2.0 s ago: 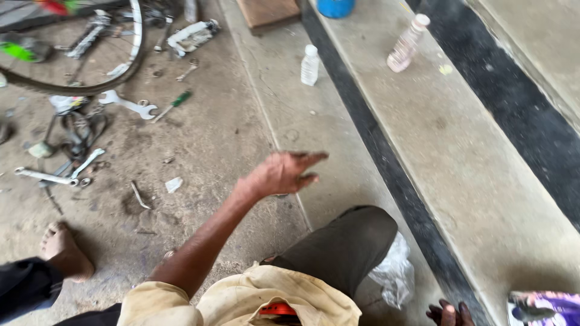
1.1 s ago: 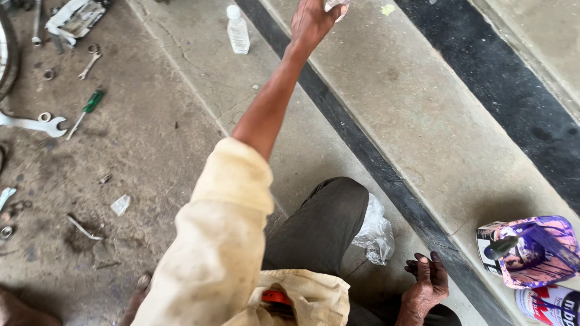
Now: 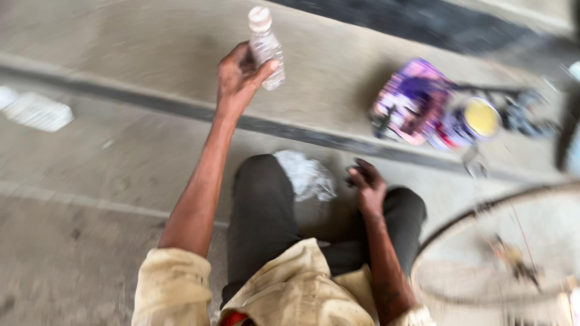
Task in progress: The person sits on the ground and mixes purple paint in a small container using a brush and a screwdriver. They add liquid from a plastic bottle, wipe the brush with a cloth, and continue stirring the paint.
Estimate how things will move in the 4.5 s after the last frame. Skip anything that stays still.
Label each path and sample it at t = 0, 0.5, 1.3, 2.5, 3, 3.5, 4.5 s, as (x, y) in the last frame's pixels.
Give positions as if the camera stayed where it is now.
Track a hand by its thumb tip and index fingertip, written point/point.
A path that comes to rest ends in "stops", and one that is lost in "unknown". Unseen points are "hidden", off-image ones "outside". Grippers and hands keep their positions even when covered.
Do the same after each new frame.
pinkish clear plastic bottle: (266, 53) (316, 68) (315, 79) stops
white bottle cap: (260, 17) (325, 46) hidden hidden hidden hidden (317, 73)
left hand: (275, 64)/(267, 48) (322, 82)/(303, 48) (204, 104)/(265, 73) (277, 113)/(330, 107) (259, 99)/(283, 77) (280, 134)/(311, 128) outside
right hand: (353, 170)/(357, 159) (364, 185)/(369, 171) (368, 182)/(371, 172) (336, 178)/(337, 166) (331, 185)/(330, 171) (337, 210)/(337, 200) (344, 315)/(325, 278)

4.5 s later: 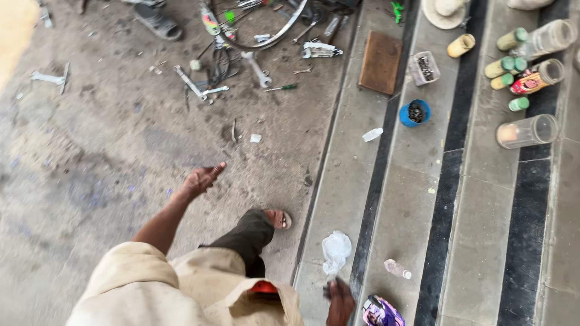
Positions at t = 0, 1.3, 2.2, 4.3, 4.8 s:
left hand: (223, 166)/(219, 176) outside outside outside outside
right hand: (334, 277)/(337, 271) (197, 229)/(202, 221) outside outside outside

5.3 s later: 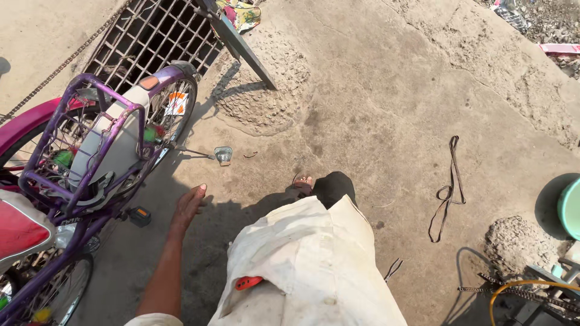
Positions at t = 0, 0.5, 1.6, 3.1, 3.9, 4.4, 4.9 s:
grey-green cloth rag: (281, 209) (253, 76) (212, 152) outside outside outside outside
left hand: (204, 188)/(204, 191) (227, 204)/(230, 223) (218, 194)/(230, 181) outside outside outside outside
right hand: (340, 174)/(340, 169) (247, 98)/(247, 96) (245, 167)/(248, 164) outside outside outside outside

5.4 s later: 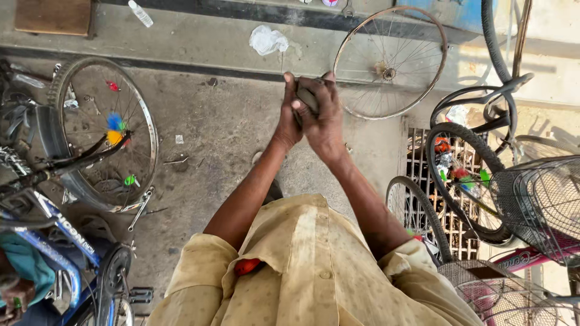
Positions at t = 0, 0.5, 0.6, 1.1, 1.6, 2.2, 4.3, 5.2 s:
grey-green cloth rag: (307, 98) (269, 70) (267, 77) (308, 42) (330, 59) (304, 47) stops
left hand: (278, 78)/(321, 75) (242, 43)/(266, 42) (243, 33)/(262, 31) (285, 32)/(286, 15) (209, 2)/(211, 8) outside (291, 6)/outside outside
right hand: (301, 96)/(311, 79) (251, 30)/(254, 27) (252, 37)/(254, 32) outside (339, 8)/(343, 18) (282, 33)/(285, 39) unknown

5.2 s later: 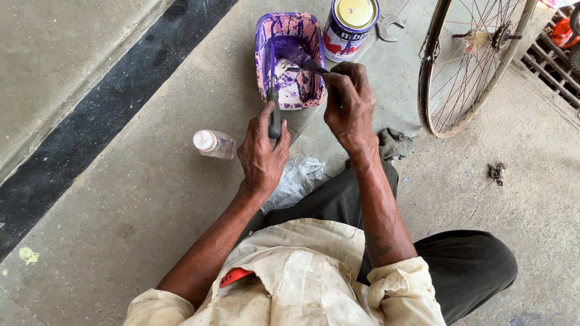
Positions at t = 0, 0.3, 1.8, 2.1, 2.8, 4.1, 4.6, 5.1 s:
pinkish clear plastic bottle: (217, 145) (217, 145) (249, 60) (249, 36) (235, 32) hidden hidden hidden
white bottle cap: (205, 140) (205, 140) (256, 30) hidden hidden (211, 154) stops
dark-handled screwdriver with purple shaft: (273, 102) (278, 109) (281, 114) stops
black-handled paintbrush: (308, 63) (309, 68) (313, 84) (313, 84) (313, 84) (308, 66) (314, 55) (318, 58)
left hand: (284, 124)/(270, 102) (288, 141)/(280, 116) (261, 86)/(236, 38) (259, 60)/(241, 16) (238, 54)/(222, 9) unknown
right hand: (330, 82)/(328, 76) (328, 87)/(329, 78) (264, 38)/(284, 35) (294, 22)/(300, 32) (300, 40)/(301, 33) (328, 83)/(328, 76) (341, 71)/(340, 64) (344, 72)/(338, 63)

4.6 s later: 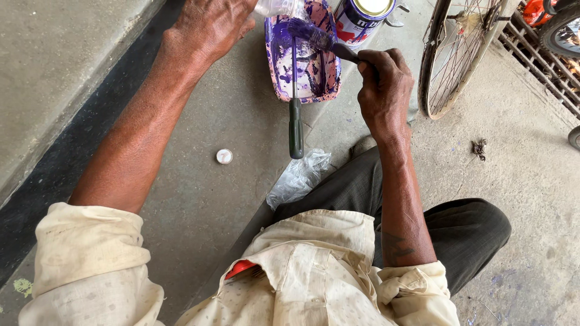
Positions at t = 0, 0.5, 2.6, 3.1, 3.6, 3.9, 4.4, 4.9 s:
dark-handled screwdriver with purple shaft: (295, 109) (295, 109) (295, 109) (340, 163) (370, 157) (379, 144) (438, 141) (513, 175)
black-handled paintbrush: (335, 46) (337, 49) hidden hidden (339, 87) stops
crumpled clear plastic bag: (298, 177) (298, 177) (298, 177) (307, 183) (331, 153) (342, 131) (397, 118) (464, 143)
right hand: (363, 63)/(362, 55) (364, 63)/(357, 53) (328, 101)/(330, 99) (334, 88)/(330, 88) (423, 111)/(430, 88) (378, 159)/(378, 137) (417, 155)/(417, 154) (480, 185)/(475, 183)

